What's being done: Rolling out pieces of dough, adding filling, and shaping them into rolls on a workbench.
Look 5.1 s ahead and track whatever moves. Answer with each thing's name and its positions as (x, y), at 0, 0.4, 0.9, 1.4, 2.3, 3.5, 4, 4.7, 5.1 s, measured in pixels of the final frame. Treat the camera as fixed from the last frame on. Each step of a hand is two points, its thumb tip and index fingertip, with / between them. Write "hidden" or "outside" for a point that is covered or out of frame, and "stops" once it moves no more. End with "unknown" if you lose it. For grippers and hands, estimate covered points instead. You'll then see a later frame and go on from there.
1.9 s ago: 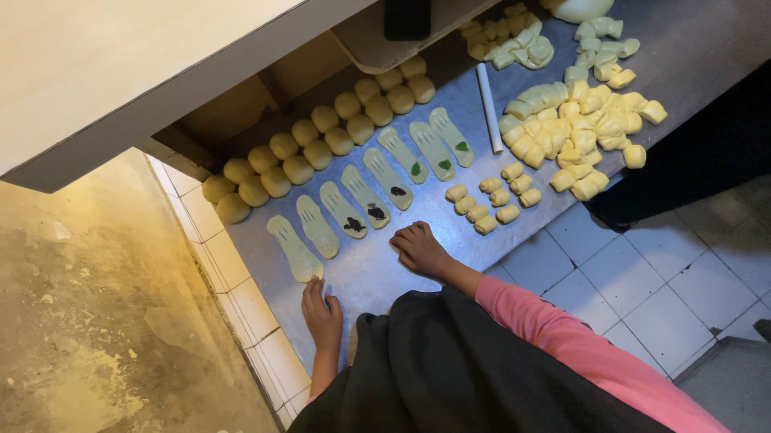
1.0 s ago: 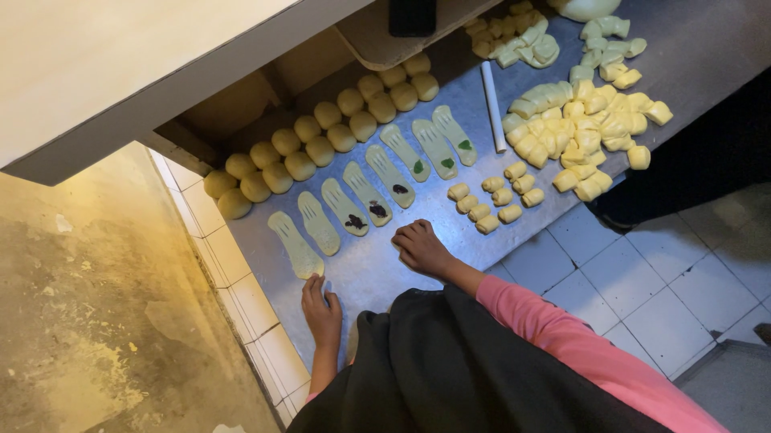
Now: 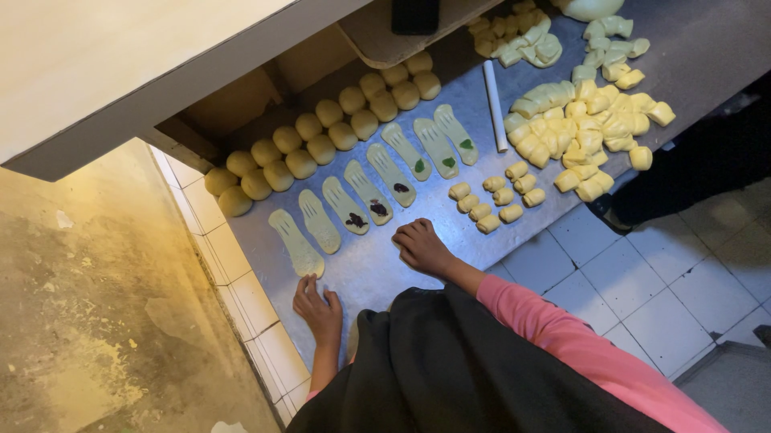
left hand: (326, 291)/(313, 275) (326, 290)/(314, 276) (328, 290)/(317, 276) (333, 289)/(325, 273) (339, 301)/(333, 286) (336, 303)/(328, 288) (311, 282)/(302, 270) (290, 240)/(288, 230) (482, 268)/(497, 250)
right hand: (402, 249)/(396, 240) (402, 250)/(396, 241) (401, 248)/(396, 240) (400, 248)/(393, 239) (369, 268)/(362, 253) (366, 280)/(390, 274) (436, 281)/(442, 281) (549, 295)/(552, 298) (563, 373)/(561, 375)

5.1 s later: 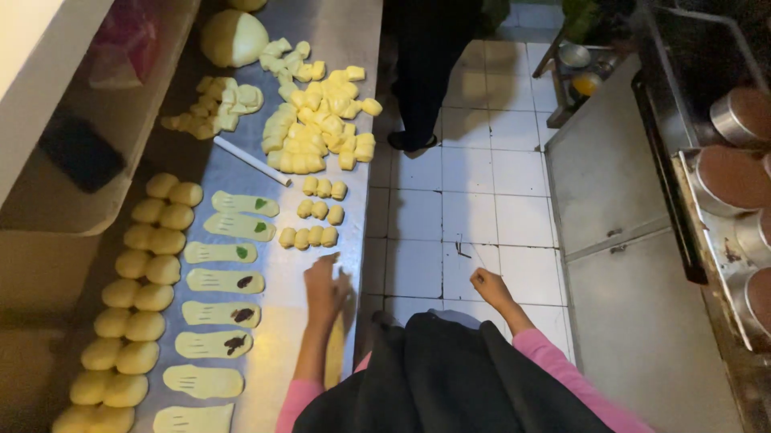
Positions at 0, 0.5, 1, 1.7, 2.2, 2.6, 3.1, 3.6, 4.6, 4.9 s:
slit dough strip with pale filling: (193, 420) (193, 420) (193, 420) (193, 420) (193, 420) outside (222, 432) outside (228, 431) (234, 429)
left hand: (344, 274)/(338, 254) (389, 361)/(394, 341) (361, 401)/(361, 376) (302, 411)/(291, 395) (283, 425)/(267, 415) outside/(250, 431) outside/(252, 432) (258, 426)/(239, 426) (280, 416)/(267, 418) (278, 412)/(267, 415)
right hand: (471, 277)/(472, 279) (503, 371)/(503, 370) (465, 317)/(466, 304) (366, 301)/(363, 296) (295, 360)/(287, 364) (270, 417)/(248, 424) (250, 405)/(245, 403) (259, 422)/outside (275, 416)/(256, 409) (275, 412)/(272, 404)

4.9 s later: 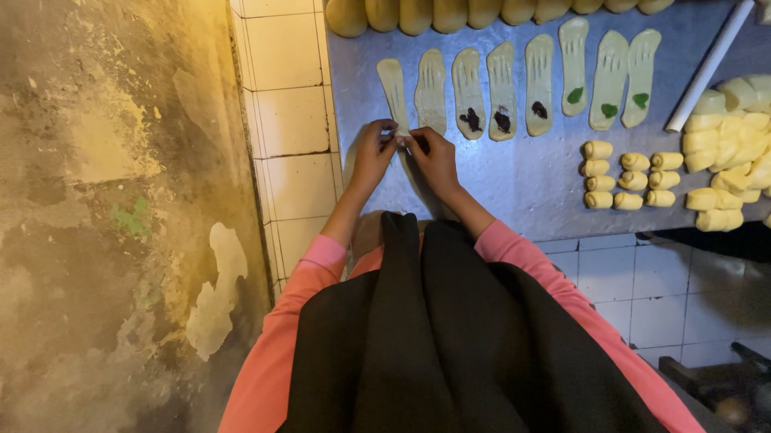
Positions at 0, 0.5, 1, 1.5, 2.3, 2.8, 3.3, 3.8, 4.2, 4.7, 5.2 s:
slit dough strip with pale filling: (394, 102) (394, 85) (399, 101) (404, 102) (413, 87) (411, 93) (408, 83) (399, 86) (397, 63) (569, 85) (649, 141)
left hand: (400, 139)/(394, 126) (395, 126)/(399, 114) (401, 135)/(395, 120) (402, 131)/(398, 120) (411, 111)/(406, 114) (403, 107)/(393, 105) (349, 137)/(347, 127) (319, 160)/(317, 152) (340, 153)/(338, 142) (346, 144)/(346, 137) (381, 135)/(383, 125)
right hand: (407, 139)/(411, 133) (406, 134)/(401, 122) (410, 137)/(410, 119) (413, 141)/(414, 123) (423, 121)/(426, 119) (412, 143)/(414, 113) (394, 118)/(406, 76) (397, 104)/(407, 76) (400, 79)/(396, 57) (591, 86)/(586, 74) (656, 156)/(670, 134)

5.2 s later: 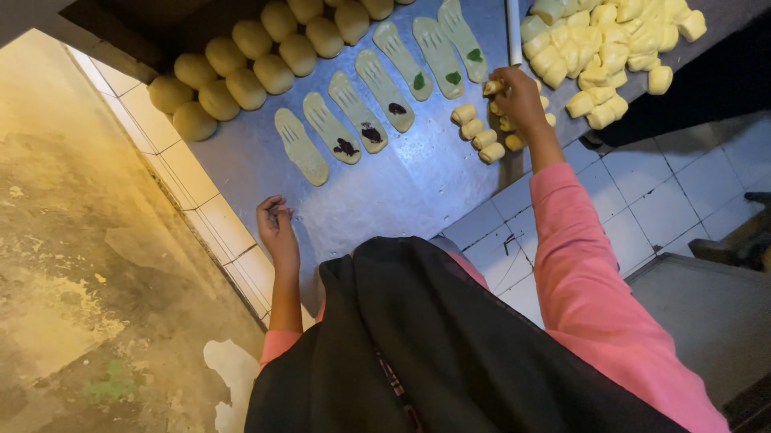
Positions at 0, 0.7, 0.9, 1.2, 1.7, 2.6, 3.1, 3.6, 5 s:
slit dough strip with pale filling: (301, 147) (301, 147) (301, 147) (301, 147) (293, 143) (290, 141) (285, 129) (300, 133) (285, 125)
left hand: (281, 207)/(277, 198) (279, 213)/(277, 204) (280, 208)/(279, 200) (316, 199)/(305, 185) (304, 177)/(300, 173) (301, 174)/(300, 166) (300, 158)/(290, 143) (315, 167)/(316, 146) (290, 140)/(281, 129)
right hand: (498, 96)/(494, 76) (499, 99)/(498, 85) (485, 106)/(484, 83) (413, 117)/(410, 98) (322, 172)/(324, 164) (308, 153)/(309, 147) (310, 162)/(299, 121) (352, 190)/(351, 149) (469, 265)/(468, 263)

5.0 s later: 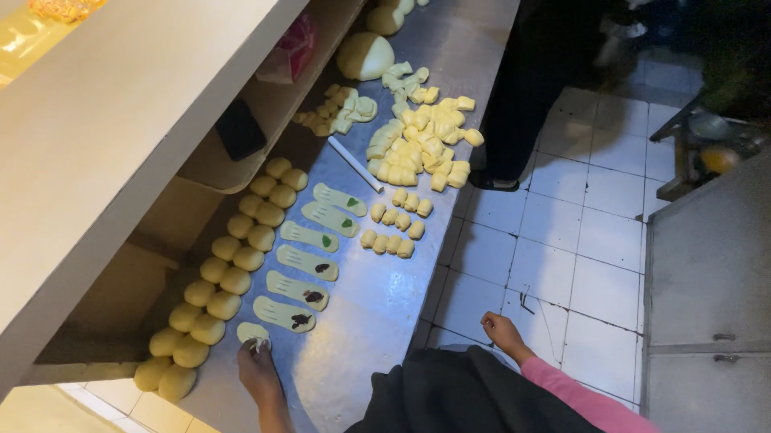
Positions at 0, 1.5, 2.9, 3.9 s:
slit dough strip with pale filling: (253, 336) (260, 337) (266, 337) (273, 357)
left hand: (265, 343)/(254, 340) (284, 350)/(279, 343) (284, 346)/(273, 340) (307, 372)/(287, 363)
right hand: (484, 322)/(483, 321) (486, 324)/(487, 326) (509, 242)/(507, 235) (309, 364)/(288, 358)

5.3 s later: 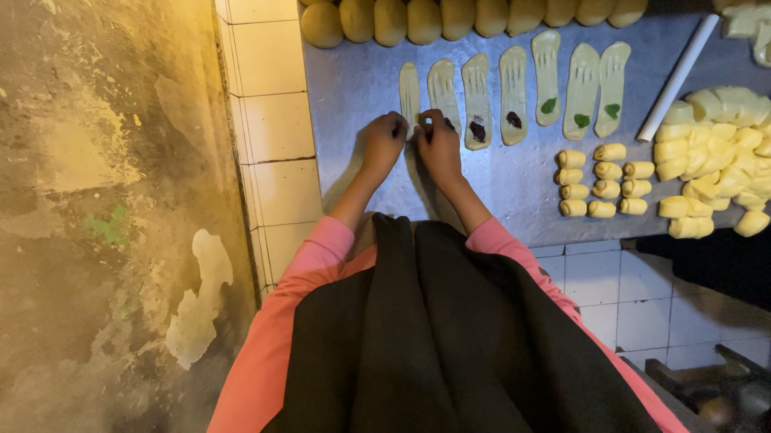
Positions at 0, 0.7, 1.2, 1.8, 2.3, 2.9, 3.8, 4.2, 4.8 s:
slit dough strip with pale filling: (410, 99) (410, 96) (408, 98) (404, 88) (395, 80) (458, 66) (656, 160) (639, 160) (651, 149)
left hand: (403, 124)/(401, 124) (406, 135)/(408, 119) (406, 124)/(403, 118) (382, 97)/(379, 90) (311, 149)/(309, 142) (351, 144)/(352, 135) (360, 144)/(364, 137) (358, 147)/(363, 141) (433, 148)/(429, 140)
right hand: (417, 127)/(423, 120) (418, 132)/(415, 113) (419, 122)/(422, 118) (394, 143)/(404, 105) (390, 89)/(404, 60) (453, 66)/(450, 61) (649, 165)/(654, 147) (653, 133)/(664, 123) (452, 147)/(461, 139)

